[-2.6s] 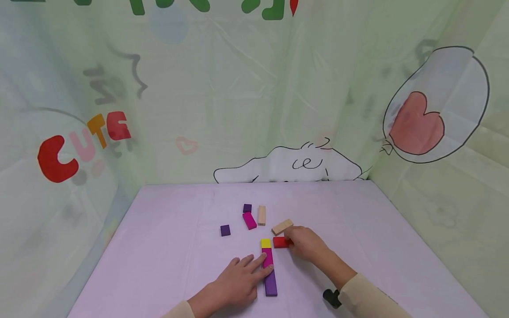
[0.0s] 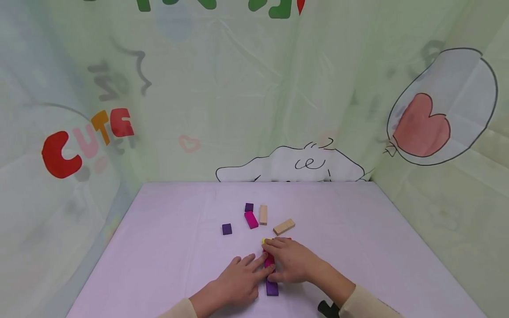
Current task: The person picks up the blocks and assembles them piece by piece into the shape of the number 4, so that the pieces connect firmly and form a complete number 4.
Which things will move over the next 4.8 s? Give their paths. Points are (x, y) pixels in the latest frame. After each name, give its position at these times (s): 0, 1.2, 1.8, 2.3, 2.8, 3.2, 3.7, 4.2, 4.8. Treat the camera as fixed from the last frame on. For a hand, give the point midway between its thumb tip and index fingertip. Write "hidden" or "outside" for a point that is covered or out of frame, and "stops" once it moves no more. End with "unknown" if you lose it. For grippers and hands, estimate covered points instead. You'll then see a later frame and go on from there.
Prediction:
left hand: (279, 277) (278, 276) (279, 277) (279, 277) (273, 274) (258, 252) (241, 229) (245, 228) (261, 226)

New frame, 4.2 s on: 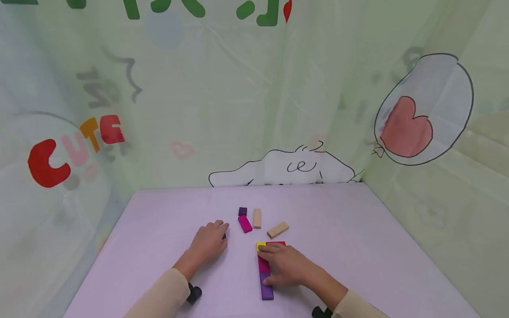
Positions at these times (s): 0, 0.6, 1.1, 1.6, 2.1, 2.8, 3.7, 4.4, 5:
magenta rectangular block: (245, 224) (246, 225) (246, 227) (247, 235) (247, 240) (248, 246) (251, 248) stops
left hand: (238, 232) (255, 229) (257, 232) (257, 237) (257, 239) (257, 246) (259, 250) stops

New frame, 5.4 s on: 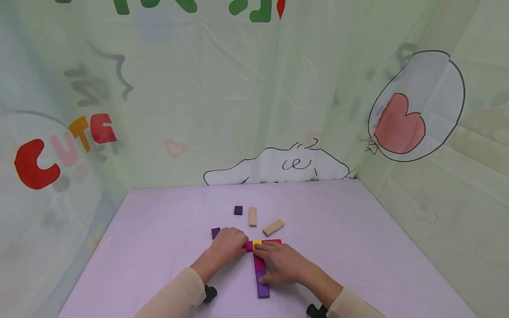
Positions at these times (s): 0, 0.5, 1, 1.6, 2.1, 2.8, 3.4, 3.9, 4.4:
dark purple square block: (215, 232) (215, 232) (215, 232) (215, 232) (216, 233) (218, 234) (222, 240) (224, 245) (226, 245)
left hand: (256, 247) (257, 247) (257, 247) (258, 244) (238, 232) (228, 236) (232, 239) (235, 244) (237, 245)

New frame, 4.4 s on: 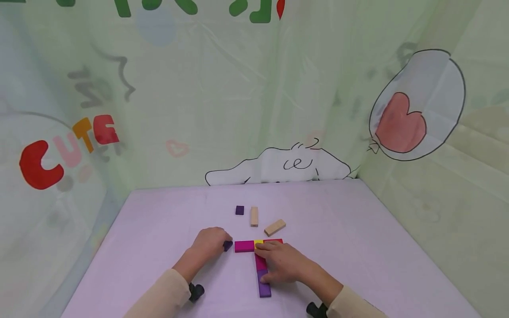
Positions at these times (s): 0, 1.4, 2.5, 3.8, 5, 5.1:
left hand: (238, 244) (241, 243) (250, 241) (244, 239) (234, 249) (234, 248)
right hand: (268, 266) (268, 267) (268, 266) (270, 253) (287, 227) (288, 226)

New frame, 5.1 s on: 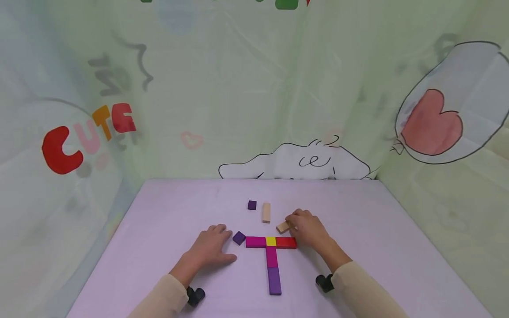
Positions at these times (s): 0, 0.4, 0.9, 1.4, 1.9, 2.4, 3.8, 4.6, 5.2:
plain wooden block: (266, 212) (266, 212) (266, 212) (266, 211) (267, 213) (268, 217) (269, 223) stops
right hand: (301, 226) (298, 226) (284, 219) (275, 217) (280, 222) (279, 226) (282, 232) stops

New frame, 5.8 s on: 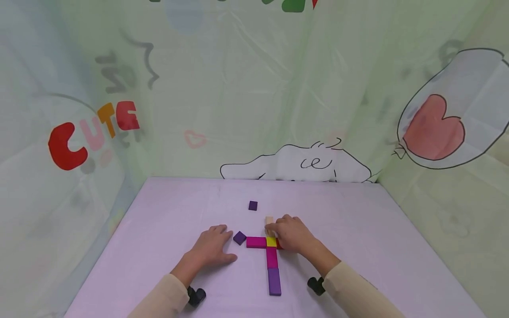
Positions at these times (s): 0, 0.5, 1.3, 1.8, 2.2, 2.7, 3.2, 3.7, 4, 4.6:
plain wooden block: hidden (287, 227) (287, 227) (287, 227) (287, 227) hidden hidden hidden hidden (289, 217)
left hand: (246, 244) (246, 244) (246, 243) (266, 227) (293, 230) (304, 230) (306, 230) (309, 231) (310, 229) (298, 223)
right hand: (282, 234) (298, 225) (318, 235) (318, 238) stops

